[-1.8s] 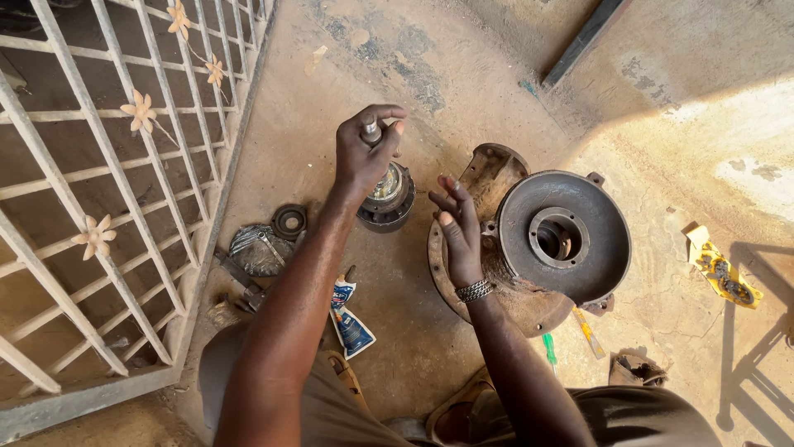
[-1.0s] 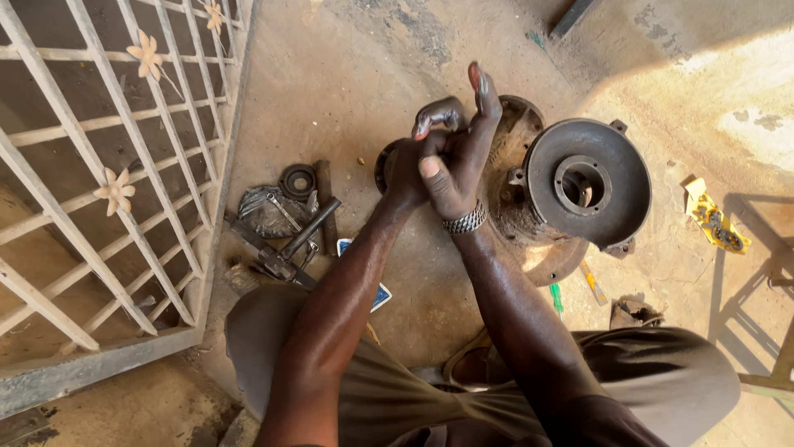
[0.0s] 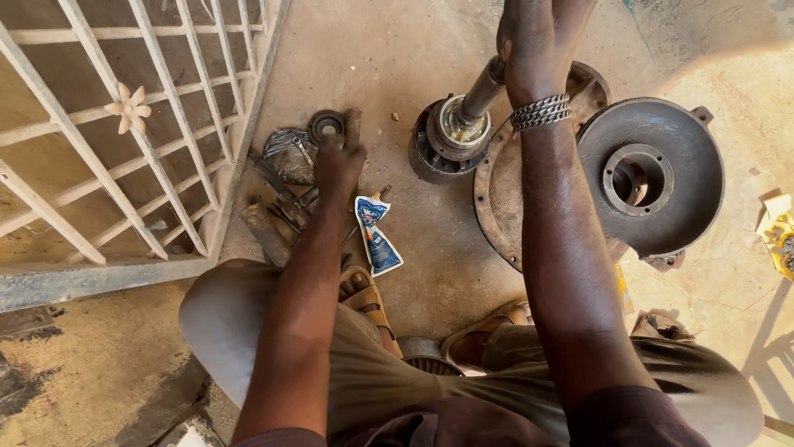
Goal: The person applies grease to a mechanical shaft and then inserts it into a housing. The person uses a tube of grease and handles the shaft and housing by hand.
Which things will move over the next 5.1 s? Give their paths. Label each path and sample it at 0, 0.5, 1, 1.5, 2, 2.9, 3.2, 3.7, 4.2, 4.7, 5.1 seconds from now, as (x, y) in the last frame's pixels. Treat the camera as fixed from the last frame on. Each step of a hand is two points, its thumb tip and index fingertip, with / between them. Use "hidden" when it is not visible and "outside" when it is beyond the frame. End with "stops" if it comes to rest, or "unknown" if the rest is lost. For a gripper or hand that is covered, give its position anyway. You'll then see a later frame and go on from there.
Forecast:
metal shaft with rotor and bearing: (459, 124) (483, 124) (485, 124) (481, 124) (487, 122) (487, 123) (487, 127) (489, 129) (492, 127) (489, 124) (488, 113)
blue and white grease tube: (375, 233) (388, 226) (451, 164) (467, 165) (448, 130) (444, 148) (477, 104) (474, 115) (471, 159) (489, 172) (454, 180)
left hand: (367, 143)/(343, 135) (378, 208)/(366, 203) (370, 105)/(384, 86) (412, 82)/(415, 77) (442, 106)/(435, 74) (435, 111)/(426, 101) (443, 109)/(424, 104) (435, 122)/(424, 116) (463, 133)/(446, 131) (444, 176)/(439, 170) (424, 127)/(411, 134)

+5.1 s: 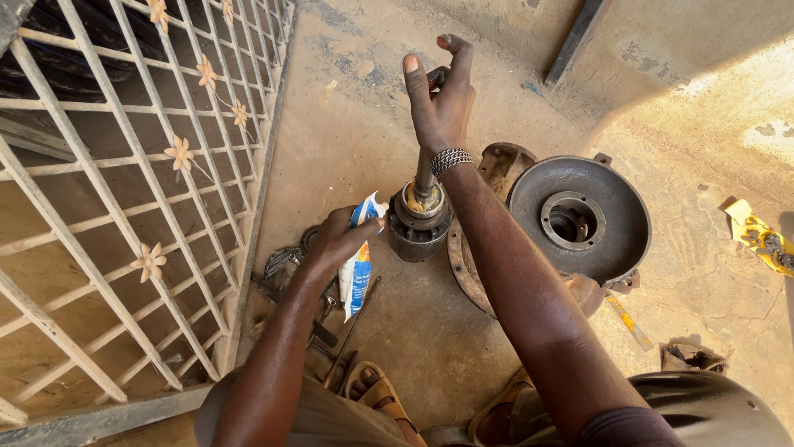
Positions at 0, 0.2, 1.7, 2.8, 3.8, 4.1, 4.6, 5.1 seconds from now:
metal shaft with rotor and bearing: (422, 200) (418, 201) (405, 203) (406, 200) (400, 200) stops
blue and white grease tube: (359, 255) (351, 247) (353, 229) (379, 259) (385, 221) (387, 222) (390, 222) (385, 226)
left hand: (380, 222)/(374, 230) (365, 218)/(366, 214) (368, 226)/(357, 214) (386, 229)/(387, 235) (389, 231)/(376, 215) (389, 232)/(375, 222) (387, 230)/(379, 221) (386, 231)/(369, 235)
right hand: (410, 61)/(440, 40) (413, 52)/(450, 34) (384, 95)/(388, 70) (390, 87)/(387, 71) (375, 104)/(374, 80) (364, 110)/(364, 85) stops

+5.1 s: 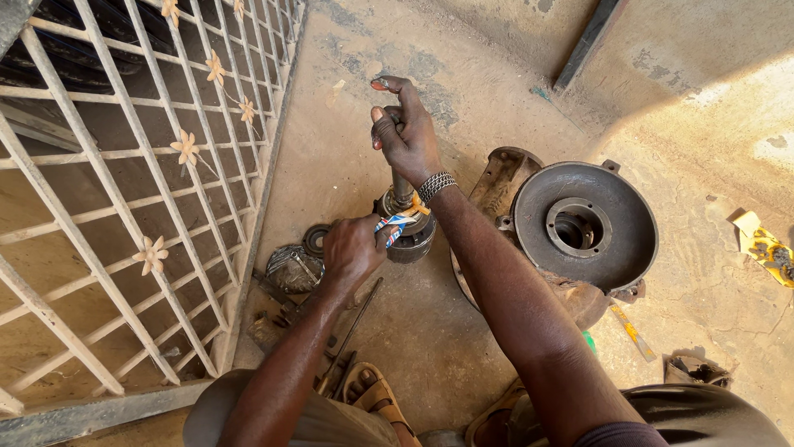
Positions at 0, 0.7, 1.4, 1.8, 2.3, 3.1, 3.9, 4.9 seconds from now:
blue and white grease tube: (391, 227) (367, 216) (363, 219) (375, 231) (332, 301) (319, 278) stops
left hand: (391, 232)/(374, 235) (373, 210)/(360, 218) (372, 206)/(363, 216) (378, 224)/(370, 232) (335, 295)/(328, 280) (390, 162)/(369, 132) (410, 119)/(423, 119) (415, 128)/(424, 135)
right hand: (373, 110)/(375, 84) (375, 111)/(377, 85) (377, 106)/(382, 81) (374, 107)/(379, 83) (378, 107)/(379, 105) (428, 91)/(407, 73) (381, 253)/(418, 199) (393, 250)/(412, 199)

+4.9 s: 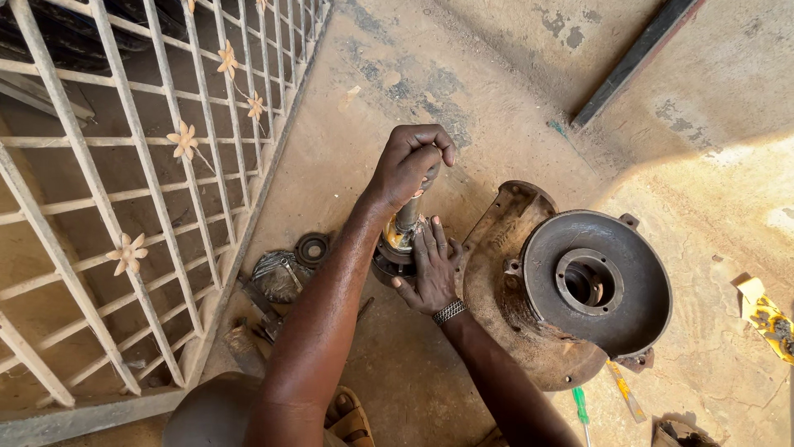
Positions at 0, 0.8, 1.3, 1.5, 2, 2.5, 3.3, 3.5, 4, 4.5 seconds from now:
metal shaft with rotor and bearing: (402, 232) (399, 235) (407, 234) (410, 236) (395, 233) (387, 236) (391, 234) (386, 240) (389, 243) (396, 236)
left hand: (434, 156)/(444, 165) (434, 154)/(442, 157) (453, 155)/(464, 156) (448, 149)/(458, 150) (401, 129)/(413, 129) (408, 153)/(418, 156) (403, 134)/(417, 139) (390, 131)/(407, 132) (402, 140)/(413, 141) (440, 168)/(452, 161)
right hand: (392, 276)/(419, 225) (406, 275)/(425, 218) (412, 282)/(428, 237) (419, 276)/(432, 229) (378, 284)/(404, 231) (407, 259)/(426, 207) (397, 284)/(409, 234) (395, 274)/(415, 223) (383, 287)/(406, 231) (376, 278)/(414, 227)

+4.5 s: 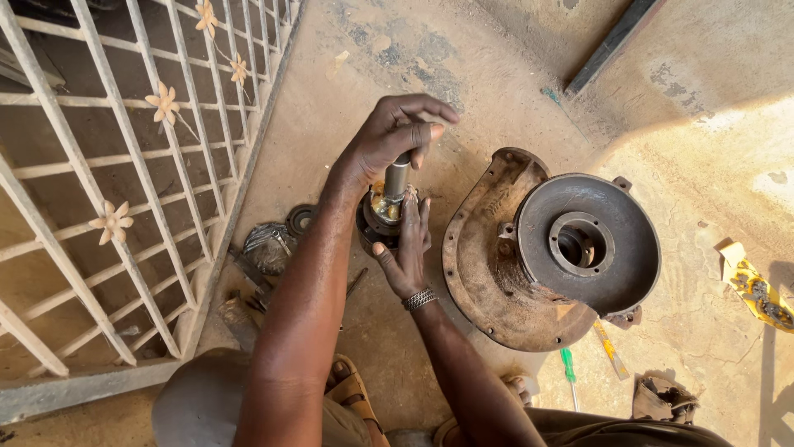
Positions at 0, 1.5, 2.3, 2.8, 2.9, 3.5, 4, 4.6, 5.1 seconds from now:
metal shaft with rotor and bearing: (391, 201) (395, 203) (383, 191) (387, 197) (390, 196) (396, 196) (397, 193) (412, 195) (414, 183)
left hand: (435, 130)/(448, 122) (435, 122)/(446, 106) (401, 119)/(425, 116) (408, 130)/(430, 112) (409, 121)/(427, 102) (421, 126)/(442, 122) (420, 119)/(443, 108) (456, 146)/(477, 124) (428, 87)/(431, 77)
right hand: (370, 245)/(408, 194) (405, 239)/(421, 191) (408, 219)/(409, 194) (402, 236)/(407, 188) (402, 238)/(408, 191) (411, 219)/(415, 177) (398, 238)/(418, 189) (439, 221)/(433, 180) (409, 215)/(430, 171)

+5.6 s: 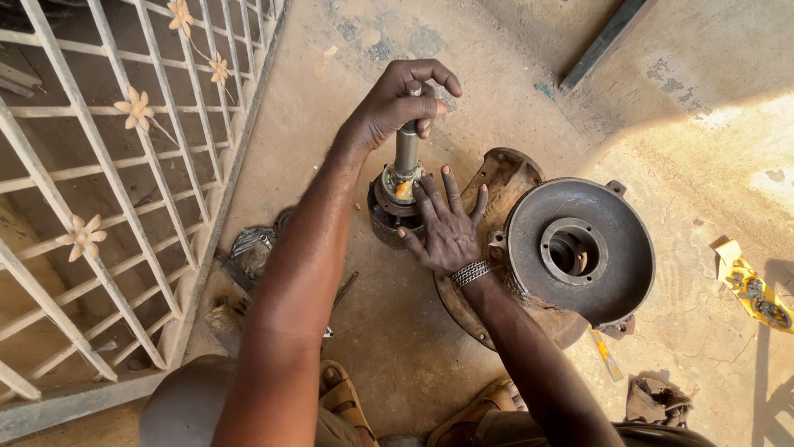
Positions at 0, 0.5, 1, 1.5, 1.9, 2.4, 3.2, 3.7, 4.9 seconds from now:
metal shaft with rotor and bearing: (404, 184) (399, 195) (415, 178) (414, 146) (419, 175) (412, 170) (406, 176) (403, 172) (414, 179)
left hand: (442, 104)/(457, 93) (436, 110)/(435, 93) (459, 86)/(477, 80) (446, 17)/(454, 31) (449, 53)/(449, 49) (437, 36)/(439, 50) (432, 82)/(449, 75) (450, 61)/(450, 52) (434, 87)/(449, 90)
right hand: (404, 228)/(422, 185) (410, 229)/(432, 183) (393, 210)/(433, 167) (428, 180)/(443, 144) (406, 200)/(439, 157) (391, 203)/(433, 153) (417, 216)/(429, 170) (396, 220)/(437, 173) (429, 238)/(464, 192)

